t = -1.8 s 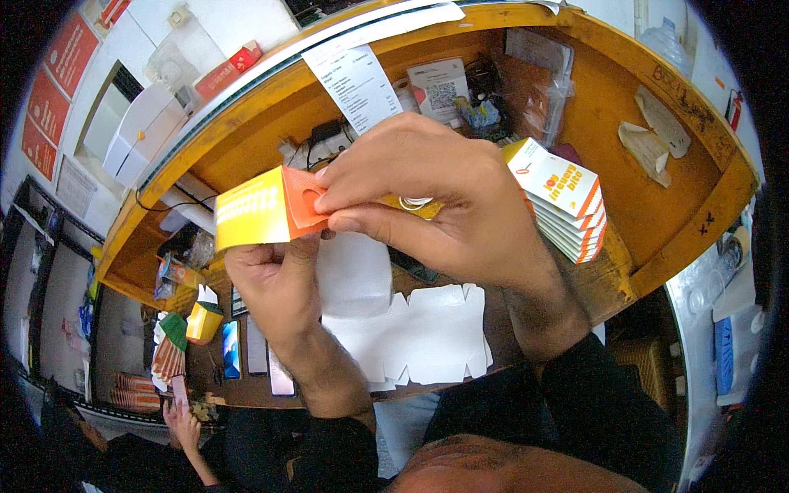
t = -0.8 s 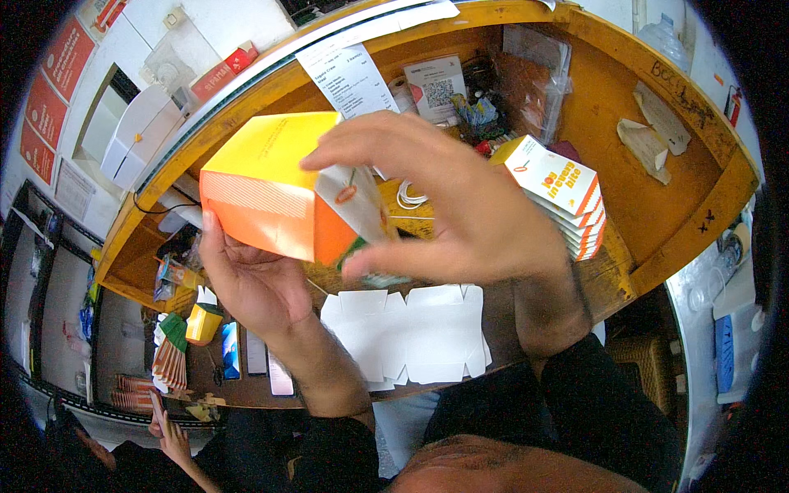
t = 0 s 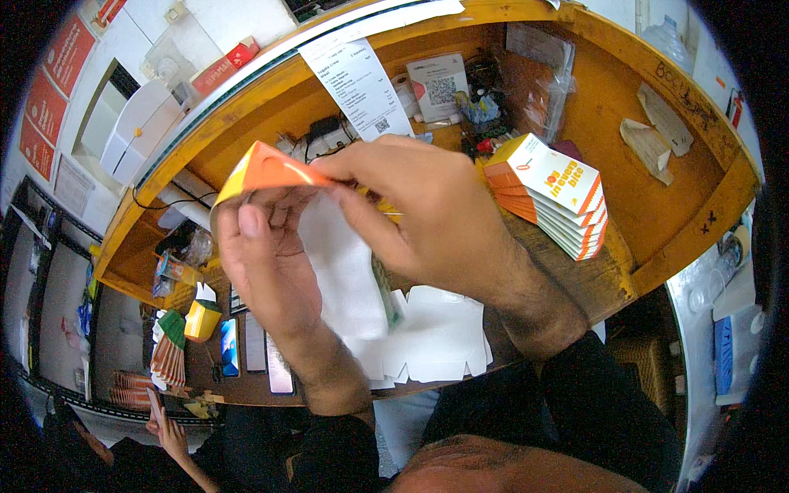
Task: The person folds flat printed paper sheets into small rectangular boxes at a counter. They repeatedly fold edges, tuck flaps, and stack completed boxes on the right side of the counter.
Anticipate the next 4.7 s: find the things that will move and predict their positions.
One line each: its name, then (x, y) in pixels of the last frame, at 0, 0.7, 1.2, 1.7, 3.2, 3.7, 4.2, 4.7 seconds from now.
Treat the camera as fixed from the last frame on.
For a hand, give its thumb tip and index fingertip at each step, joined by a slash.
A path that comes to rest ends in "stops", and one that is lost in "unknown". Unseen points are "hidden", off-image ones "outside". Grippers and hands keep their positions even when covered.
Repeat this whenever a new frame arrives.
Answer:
orange, yellow and white folded paper box: (314, 222) (327, 210) (316, 213) (310, 216) (318, 215) (308, 210) (311, 190) (339, 209)
left hand: (238, 214)/(251, 167) (385, 215)/(352, 184) (325, 189)/(324, 184) (329, 195)/(325, 182) (338, 205)/(325, 182) (329, 210)/(295, 170) (333, 217)/(304, 171) (372, 257)/(356, 216)
right hand: (340, 205)/(330, 169) (358, 184)/(358, 168) (358, 184)/(365, 169) (354, 177)/(362, 174) (353, 173)/(362, 167) (343, 204)/(347, 195) (346, 194)/(340, 122) (345, 266)/(277, 168)

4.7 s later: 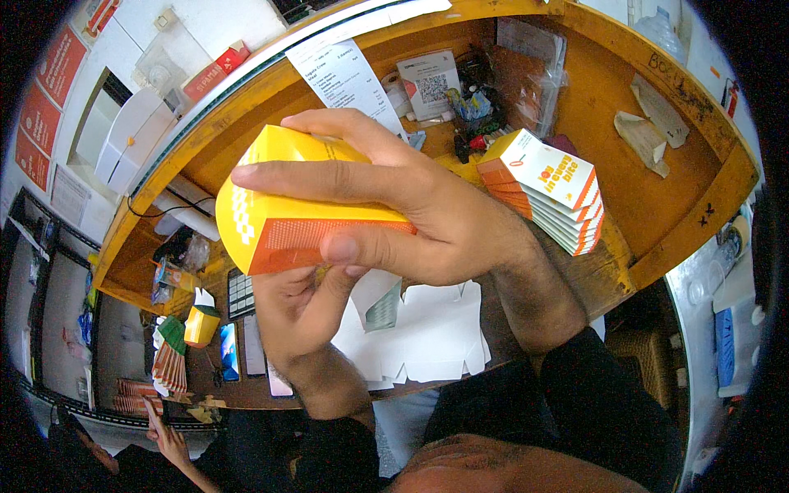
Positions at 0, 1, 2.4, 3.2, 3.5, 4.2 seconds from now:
orange, yellow and white folded paper box: (323, 216) (354, 258) (241, 189) (234, 208) (211, 240) (198, 249)
left hand: (360, 261)/(343, 221) (221, 365)/(233, 150) (200, 235)/(211, 185) (220, 215)/(228, 186) (207, 225)/(219, 192) (232, 209)/(241, 168)
right hand: (329, 273)/(259, 178) (339, 298)/(293, 225) (321, 164)/(317, 165) (301, 181)/(310, 199) (291, 209)/(294, 217) (261, 327)/(215, 197)

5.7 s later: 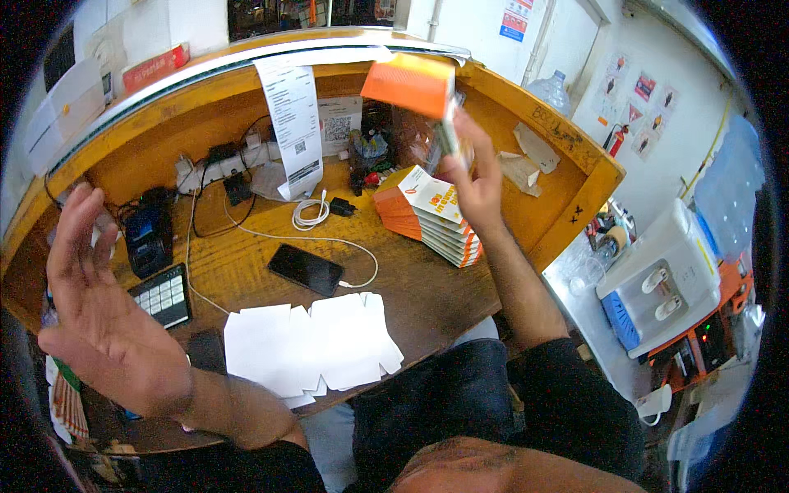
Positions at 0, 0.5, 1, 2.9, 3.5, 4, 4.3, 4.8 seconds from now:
orange, yellow and white folded paper box: (422, 99) (429, 209) (428, 214) (418, 199) (428, 199) stops
left hand: (44, 339)/(77, 195) (51, 335)/(82, 197) (40, 358)/(93, 182) unknown
right hand: (441, 168)/(448, 130) (448, 242)/(441, 224) (435, 244)/(437, 222) (437, 218)/(446, 180) (368, 314)/(356, 273) (359, 338)/(361, 293) (365, 337)/(365, 291) (364, 328)/(362, 284)

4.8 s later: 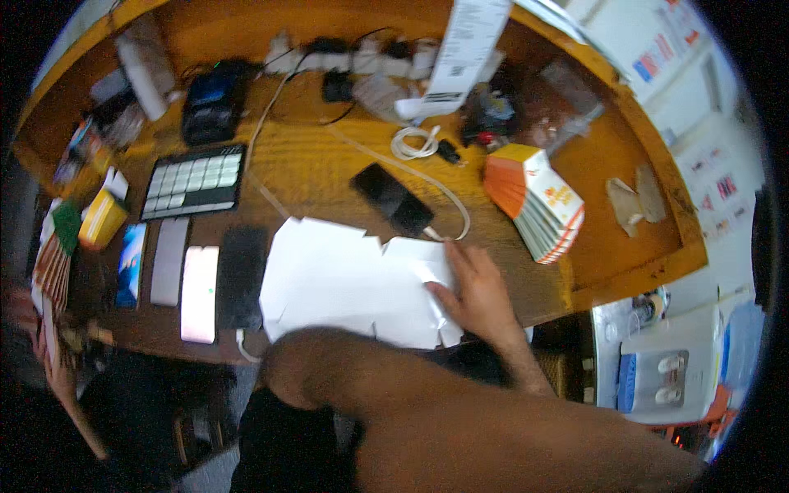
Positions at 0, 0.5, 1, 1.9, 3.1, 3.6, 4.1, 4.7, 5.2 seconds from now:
printed die-cut box sheet with white back: (364, 286) (364, 286) (378, 276) (401, 101) (367, 116) (373, 48) outside outside (297, 75)
left hand: (555, 471)/(625, 429) (418, 315)/(562, 350) (499, 425)/(622, 409) (558, 204)/(463, 79) (490, 154)/(447, 69) (461, 155)/(481, 132) (478, 124)/(482, 122) (412, 89)/(409, 92) (456, 103)/(451, 101)
right hand: (433, 288)/(451, 241) (428, 276)/(434, 244) (463, 249)/(474, 210) (568, 112)/(552, 68) (524, 138)/(505, 47) (512, 108)/(479, 65) (517, 76)/(497, 71) (483, 121)/(504, 82) (502, 113)/(522, 81)

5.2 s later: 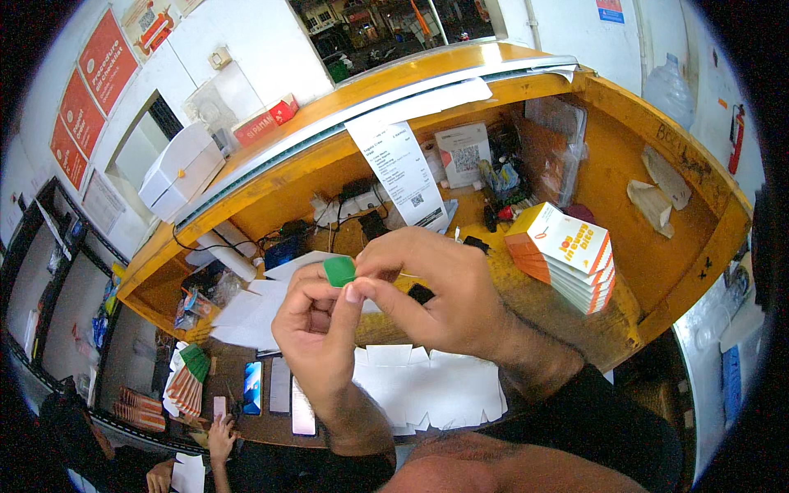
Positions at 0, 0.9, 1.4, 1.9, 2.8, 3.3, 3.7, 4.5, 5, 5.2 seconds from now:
printed die-cut box sheet with white back: (284, 296) (256, 294) (243, 212) (248, 279) (277, 292) (268, 305) (283, 259) (310, 230) (325, 302) (321, 297)
left hand: (354, 287)/(349, 289) (413, 330)/(406, 323) (355, 287)/(353, 291) (357, 274)/(356, 273) (349, 298)/(336, 262) (362, 293)/(346, 264) (377, 294)/(370, 266) (224, 309)/(261, 248) (310, 382)/(269, 299) (294, 361)/(276, 319)
right hand: (368, 290)/(368, 262) (380, 262)/(363, 268) (381, 267)/(379, 253) (384, 270)/(382, 256) (384, 282)/(368, 267) (367, 287)/(369, 245) (382, 273)/(394, 206) (392, 268)/(368, 246) (380, 337)/(356, 330) (377, 326)/(358, 309)

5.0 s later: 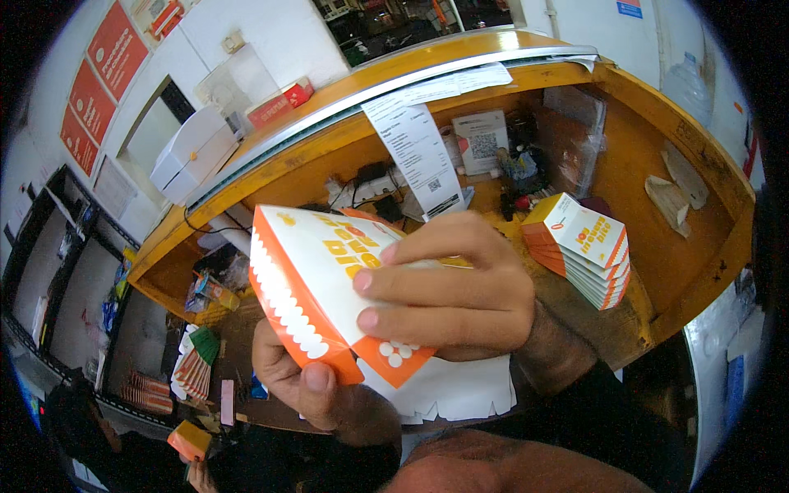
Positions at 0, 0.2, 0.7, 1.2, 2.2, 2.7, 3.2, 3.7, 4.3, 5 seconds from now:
printed die-cut box sheet with white back: (339, 283) (335, 279) (346, 274) (354, 281) (361, 267) (361, 259) (349, 267) (337, 291) (339, 285) (346, 247)
left hand: (320, 367)/(280, 280) (304, 344)/(286, 301) (331, 262)/(310, 261) (342, 269)/(327, 254) (355, 269)/(336, 245) (356, 276)/(324, 244) (352, 282)/(322, 256) (335, 295)/(306, 264) (333, 335)/(321, 286) (314, 291)/(324, 275)
right hand: (395, 322)/(370, 314) (391, 311)/(374, 291) (373, 276)/(372, 244) (379, 260)/(373, 245) (378, 270)/(377, 257) (382, 270)/(381, 257) (377, 292)/(373, 277) (368, 337)/(358, 309) (365, 331)/(362, 307) (389, 305)/(370, 278)

